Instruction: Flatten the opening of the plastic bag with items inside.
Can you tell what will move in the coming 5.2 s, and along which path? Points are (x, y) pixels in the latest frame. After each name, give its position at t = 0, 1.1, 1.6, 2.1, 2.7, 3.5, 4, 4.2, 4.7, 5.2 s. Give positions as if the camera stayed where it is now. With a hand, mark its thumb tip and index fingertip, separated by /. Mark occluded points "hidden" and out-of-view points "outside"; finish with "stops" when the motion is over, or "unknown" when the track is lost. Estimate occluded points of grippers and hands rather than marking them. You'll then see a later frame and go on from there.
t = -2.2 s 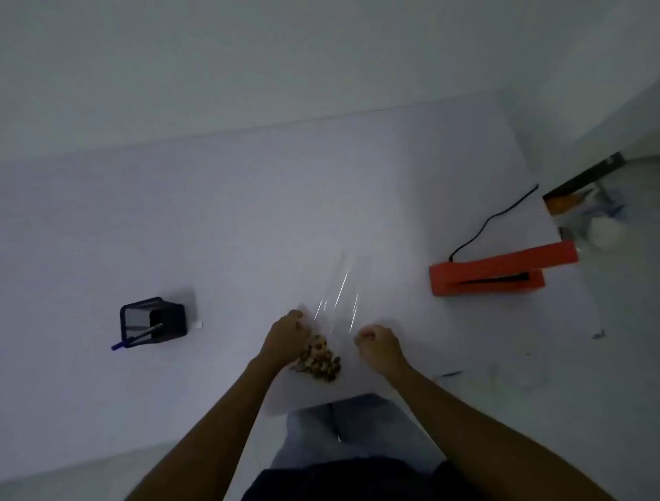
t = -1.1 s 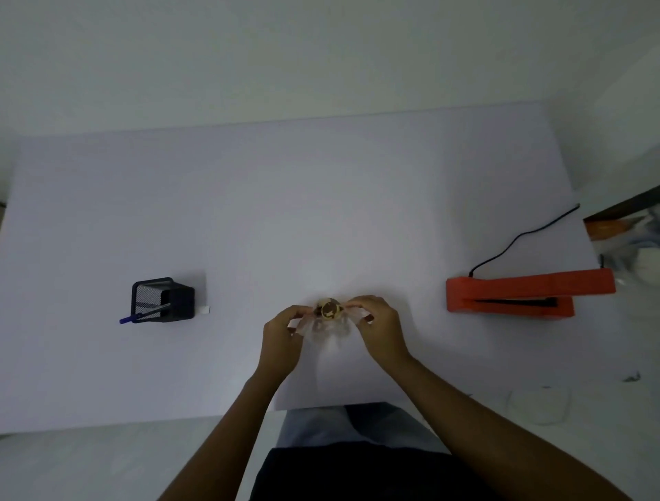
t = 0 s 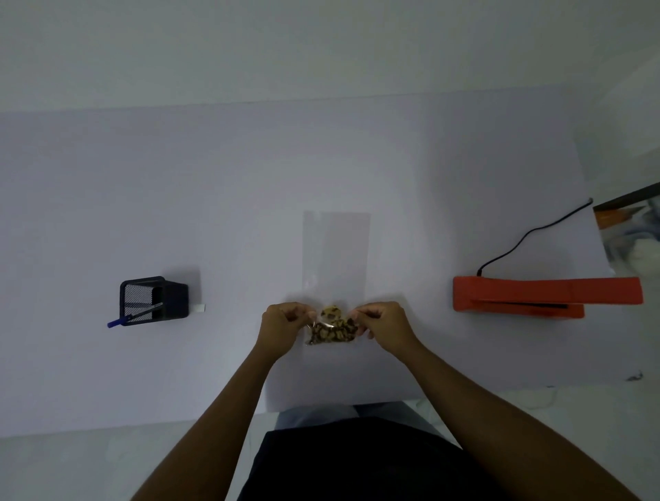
clear plastic bag of snacks: (334, 289) (338, 308) (337, 299) (333, 300) (339, 283) (339, 281) (339, 283) (342, 278) stops
left hand: (314, 314)/(315, 314) (315, 329)/(322, 319) (357, 343)/(339, 307) (356, 346)/(338, 305) (358, 338)/(340, 306) (360, 343)/(347, 302) (365, 343)/(349, 304) stops
right hand: (354, 313)/(351, 315) (350, 316)/(361, 332) (355, 280)/(348, 292) (344, 267)/(332, 280) (345, 228)/(331, 237) (351, 214)/(331, 230) (363, 232)/(343, 252) (374, 202)/(353, 219) (334, 260)/(315, 284) (344, 188)/(324, 215)

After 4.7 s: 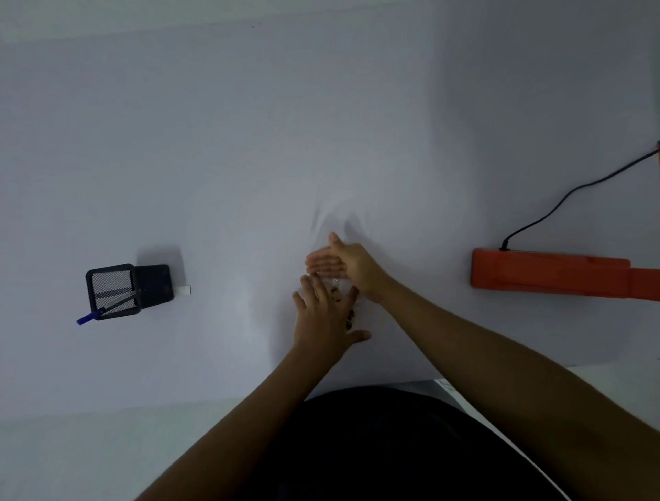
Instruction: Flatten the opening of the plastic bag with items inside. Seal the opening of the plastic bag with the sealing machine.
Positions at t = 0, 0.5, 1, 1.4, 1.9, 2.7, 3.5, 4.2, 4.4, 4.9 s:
clear plastic bag of snacks: (336, 253) (339, 253) (337, 263) (340, 254) (339, 260) (336, 300) (444, 350) (557, 353) (561, 348) (551, 344)
left hand: (371, 329)/(350, 278) (369, 331)/(351, 282) (369, 331)/(350, 281) (370, 332)/(352, 282) (370, 334)/(351, 282) (320, 272)/(304, 245) (437, 312)/(449, 329) (542, 305)/(544, 310) (536, 294)/(545, 300) (529, 290)/(537, 294)
right hand: (332, 236)/(311, 262) (343, 145)/(320, 179) (356, 211)/(331, 237) (367, 160)/(350, 180) (345, 225)/(369, 209) (343, 264)/(344, 263) (493, 328)/(473, 336) (591, 312)/(578, 320) (596, 301)/(591, 307) (578, 295)/(571, 300)

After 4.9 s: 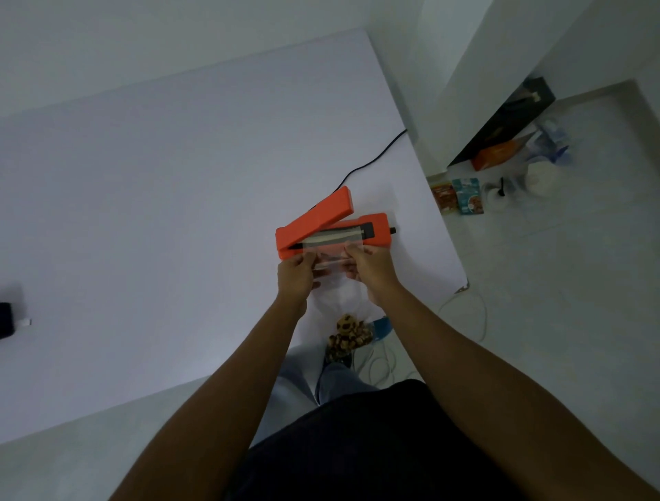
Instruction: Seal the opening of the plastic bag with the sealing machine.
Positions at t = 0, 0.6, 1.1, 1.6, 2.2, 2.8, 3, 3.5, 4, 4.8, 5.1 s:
right hand: (348, 247)/(343, 252) (349, 246)/(345, 251) (348, 246)/(345, 251) (351, 245)/(347, 250) (350, 246)/(349, 252) (375, 218)/(374, 240) (355, 184)/(360, 201) (380, 207)/(381, 212) (381, 215)/(383, 222) (379, 218)/(387, 227) (380, 218)/(387, 227)

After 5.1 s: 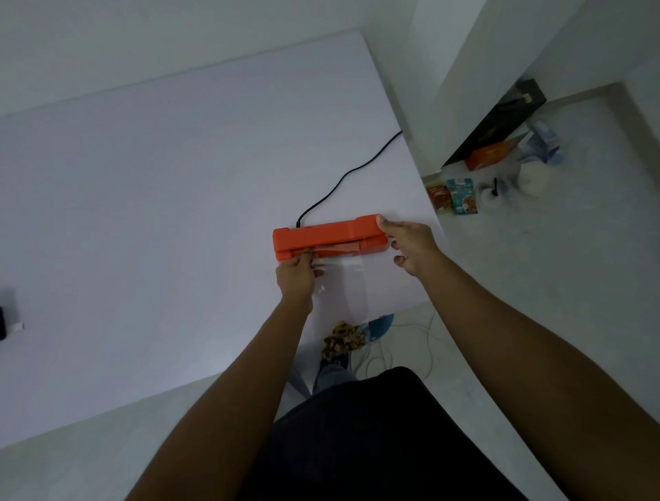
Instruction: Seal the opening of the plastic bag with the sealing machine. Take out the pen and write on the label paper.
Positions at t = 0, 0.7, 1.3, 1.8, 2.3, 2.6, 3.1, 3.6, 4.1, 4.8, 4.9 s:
clear plastic bag of snacks: (340, 295) (340, 295) (339, 295) (340, 293) (352, 292) (347, 290) (296, 283) (135, 305) (94, 271) (108, 261) (108, 261)
left hand: (306, 252)/(314, 256) (305, 252)/(313, 257) (304, 253)/(310, 255) (308, 252)/(314, 258) (333, 242)/(333, 236) (327, 247)/(333, 247) (251, 269)/(261, 265) (55, 285)/(72, 279) (36, 265)/(46, 262) (65, 294)/(65, 291) (7, 291)/(14, 289)
right hand: (376, 217)/(383, 226) (373, 217)/(383, 225) (330, 196)/(318, 193) (371, 250)/(378, 223) (370, 246)/(377, 235) (370, 246)/(376, 232) (335, 295)/(318, 283) (173, 327)/(164, 314) (129, 285)/(122, 286) (123, 258)/(135, 249) (85, 259)/(93, 254)

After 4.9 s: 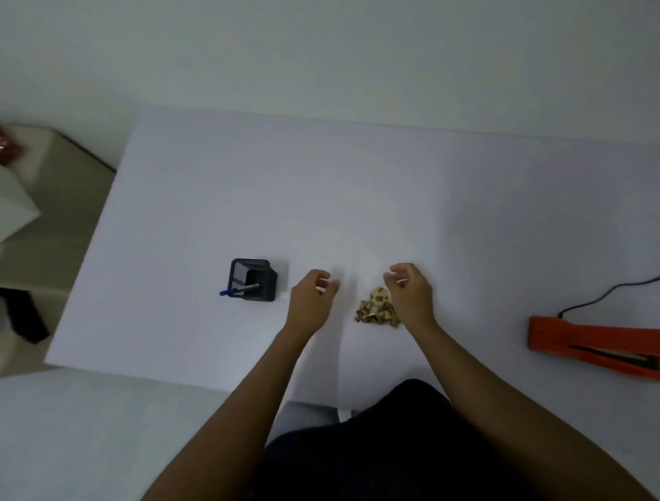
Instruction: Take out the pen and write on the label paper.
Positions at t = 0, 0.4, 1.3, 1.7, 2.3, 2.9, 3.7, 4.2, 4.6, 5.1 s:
blue marker pen: (239, 289) (249, 288) (273, 273) (284, 286) (272, 281) (286, 292) (338, 282) (305, 294) (310, 289) (318, 288)
small blue pen cap: hidden hidden (282, 243) (243, 271) (247, 286) (250, 300) (234, 294) (227, 291) stops
left hand: (335, 279)/(329, 276) (221, 260)/(222, 266) (210, 250)/(206, 265) (208, 235)/(204, 240) (229, 274)/(224, 289) (252, 285)/(240, 308) (232, 288)/(223, 297) (229, 292)/(225, 297) (230, 293)/(228, 292) (268, 298)/(267, 296)
right hand: (387, 275)/(391, 272) (261, 287)/(258, 283) (273, 257)/(284, 243) (264, 259)/(245, 272) (253, 263)/(236, 281) (277, 279)/(269, 290) (327, 268)/(318, 280) (292, 277)/(280, 293) (296, 273)/(285, 288) (303, 270)/(293, 277)

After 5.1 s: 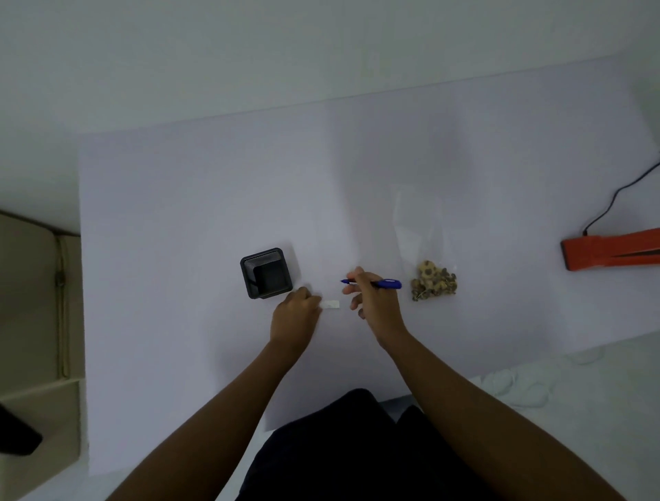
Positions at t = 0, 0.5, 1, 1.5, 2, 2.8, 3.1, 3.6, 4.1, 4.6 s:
blue marker pen: (371, 282) (344, 296) (340, 307) stops
left hand: (319, 310)/(316, 308) (321, 317)/(319, 322) (315, 308)/(313, 315) stops
right hand: (358, 270)/(346, 280) (325, 286)/(325, 292) (323, 302)/(324, 305) (328, 303)/(329, 317) stops

